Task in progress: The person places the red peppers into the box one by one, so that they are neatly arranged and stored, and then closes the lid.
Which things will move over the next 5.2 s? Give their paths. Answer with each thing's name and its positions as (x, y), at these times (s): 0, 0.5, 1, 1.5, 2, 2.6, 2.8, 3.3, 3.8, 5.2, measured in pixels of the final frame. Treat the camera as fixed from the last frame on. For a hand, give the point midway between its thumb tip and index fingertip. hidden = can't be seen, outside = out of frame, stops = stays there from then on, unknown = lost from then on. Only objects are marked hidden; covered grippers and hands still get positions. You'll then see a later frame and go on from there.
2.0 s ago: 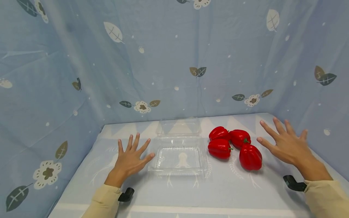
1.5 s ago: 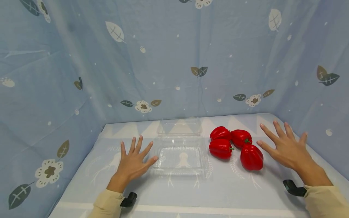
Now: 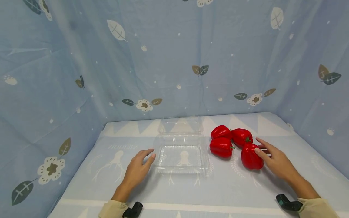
red bell pepper: (252, 156) (251, 156) (252, 156) (251, 154) (247, 151) (234, 138) (233, 135) (222, 132) (212, 130) (204, 130)
right hand: (254, 145) (252, 149) (251, 155) (250, 151) (246, 146) (234, 134) (233, 131) (223, 124) (213, 125) (206, 121)

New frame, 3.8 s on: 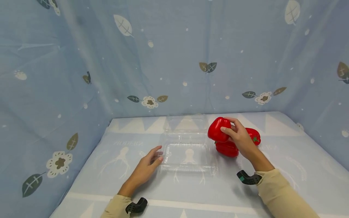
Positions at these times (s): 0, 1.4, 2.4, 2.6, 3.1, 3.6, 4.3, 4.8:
red bell pepper: (219, 130) (210, 130) (198, 134) (196, 134) (193, 137) (192, 139) (184, 138) (182, 140)
right hand: (220, 124) (212, 120) (196, 128) (195, 129) (192, 132) (192, 137) (183, 137) (180, 138)

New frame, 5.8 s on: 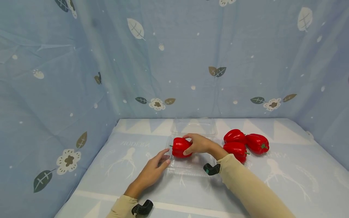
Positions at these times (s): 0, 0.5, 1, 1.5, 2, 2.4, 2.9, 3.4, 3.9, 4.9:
right hand: (181, 146) (183, 146) (183, 145) (183, 144) (184, 144) (189, 142) (203, 139) (222, 132) (239, 134) (239, 146)

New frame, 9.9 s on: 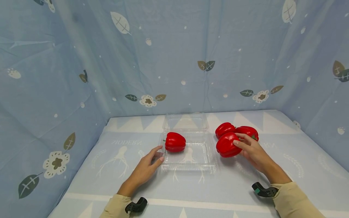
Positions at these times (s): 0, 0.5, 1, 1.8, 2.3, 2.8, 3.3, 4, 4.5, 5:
red bell pepper: (229, 145) (228, 142) (224, 138) (216, 132) (211, 131) (208, 130) (203, 130) (201, 131) (198, 133) (197, 135)
right hand: (233, 138) (232, 134) (228, 131) (218, 126) (213, 125) (209, 123) (205, 126) (202, 127) (198, 129) (195, 132)

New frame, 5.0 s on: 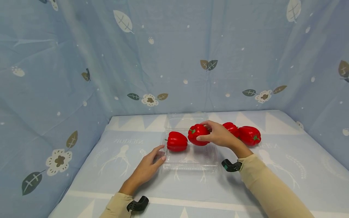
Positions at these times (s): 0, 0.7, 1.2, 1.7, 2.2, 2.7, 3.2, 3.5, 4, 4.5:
red bell pepper: (199, 134) (198, 137) (198, 140) (198, 141) stops
right hand: (197, 132) (195, 136) (195, 138) (195, 139) (194, 140) (194, 140) (195, 140) (198, 134) (228, 125) (251, 127)

